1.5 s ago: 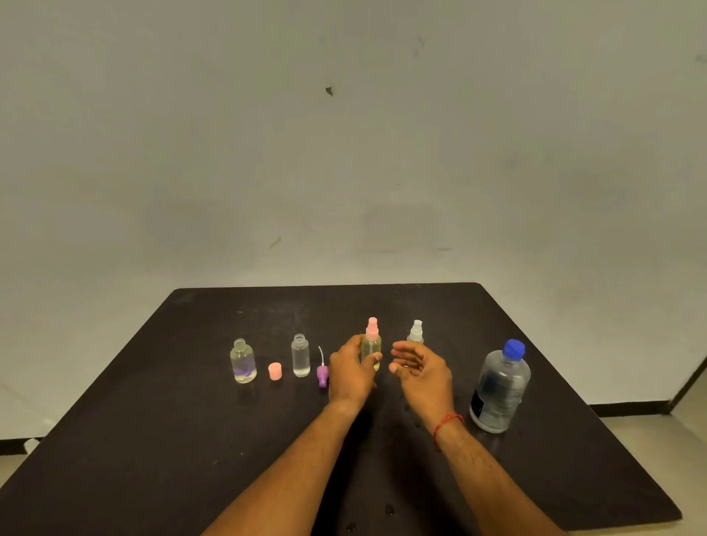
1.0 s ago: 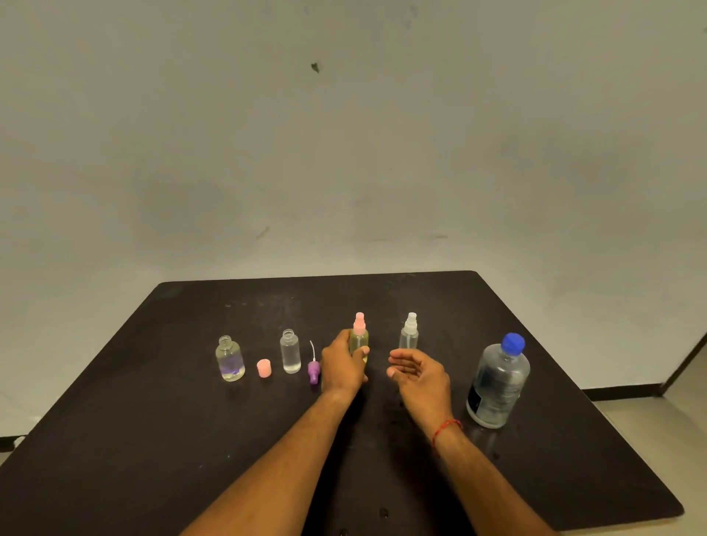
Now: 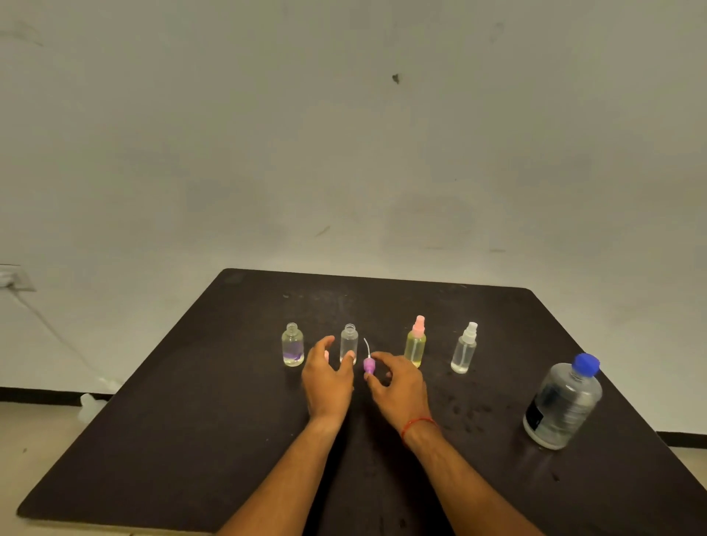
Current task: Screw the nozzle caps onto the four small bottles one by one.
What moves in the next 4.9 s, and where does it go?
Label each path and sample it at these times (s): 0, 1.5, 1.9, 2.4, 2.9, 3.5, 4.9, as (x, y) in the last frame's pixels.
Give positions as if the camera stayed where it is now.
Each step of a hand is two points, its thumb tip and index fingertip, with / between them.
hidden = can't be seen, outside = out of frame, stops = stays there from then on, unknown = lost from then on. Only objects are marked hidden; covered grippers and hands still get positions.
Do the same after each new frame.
slim clear small bottle: (349, 343) (364, 346) (369, 351) (369, 353) stops
purple spray nozzle cap: (369, 366) (394, 314) (382, 322) stops
left hand: (352, 352)/(335, 336) (376, 351)/(368, 331) (384, 357)/(375, 337) (386, 356)/(376, 333) (388, 358)/(380, 335) stops
right hand: (364, 371)/(368, 360) (384, 317)/(385, 309) (376, 329)/(373, 326) (361, 333)/(380, 316) (365, 336)/(385, 305) (374, 335)/(385, 296) (366, 339)/(375, 305)

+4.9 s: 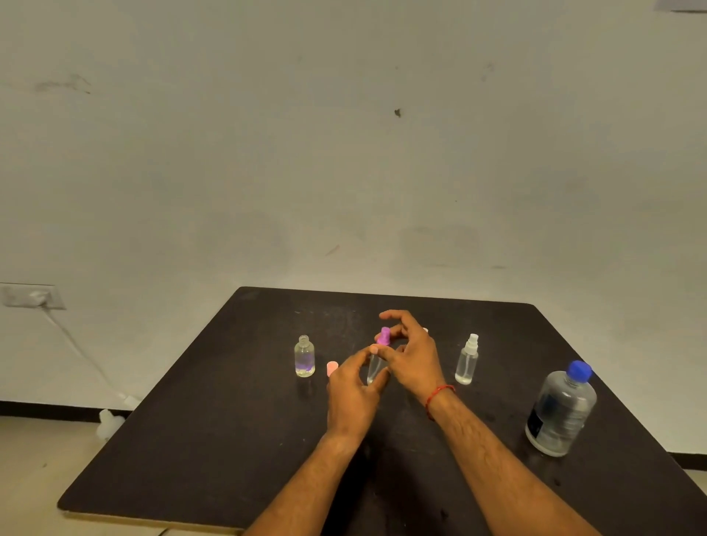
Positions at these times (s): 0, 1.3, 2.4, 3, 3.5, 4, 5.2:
small pink cap: (333, 368) (333, 368) (333, 368) (333, 368) (331, 369) (320, 371) (318, 331)
left hand: (392, 368)/(387, 342) (385, 359)/(376, 349) (378, 359)/(361, 341) (318, 372)/(320, 372) (305, 360)/(287, 345) (317, 360)/(308, 346) (323, 358)/(311, 338)
right hand: (372, 348)/(379, 317) (388, 375)/(398, 350) (390, 386)/(396, 366) (352, 390)/(356, 372) (329, 370)/(342, 356) (328, 372)/(332, 368) (323, 337)/(312, 326)

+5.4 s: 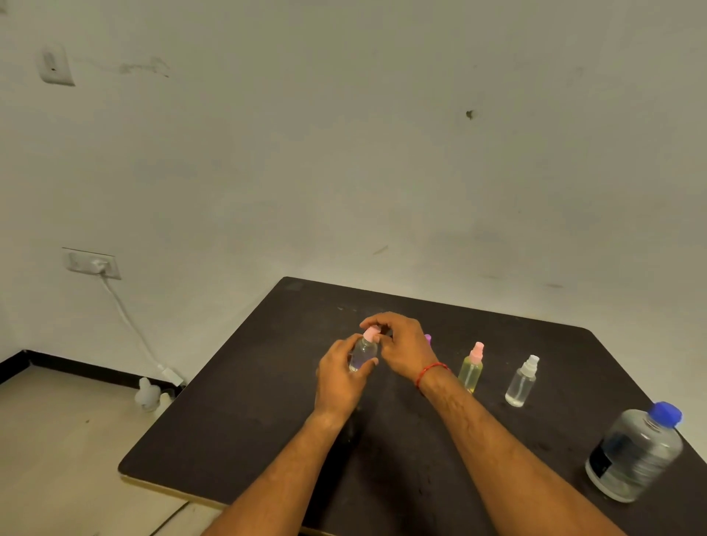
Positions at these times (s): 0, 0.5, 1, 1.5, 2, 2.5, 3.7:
small bottle with purple tint: (363, 353) (368, 356) (369, 355) (370, 353) (370, 353) (371, 354) (371, 367)
left hand: (377, 358)/(366, 337) (382, 361)/(369, 338) (385, 359)/(374, 339) (386, 356)/(373, 333) (384, 357)/(372, 333) (385, 357)/(375, 333) (383, 367)/(379, 346)
right hand: (377, 340)/(364, 327) (373, 334)/(375, 337) (379, 337)/(370, 316) (385, 345)/(386, 301) (386, 338)/(382, 305) (382, 345)/(375, 309) (375, 355)/(383, 330)

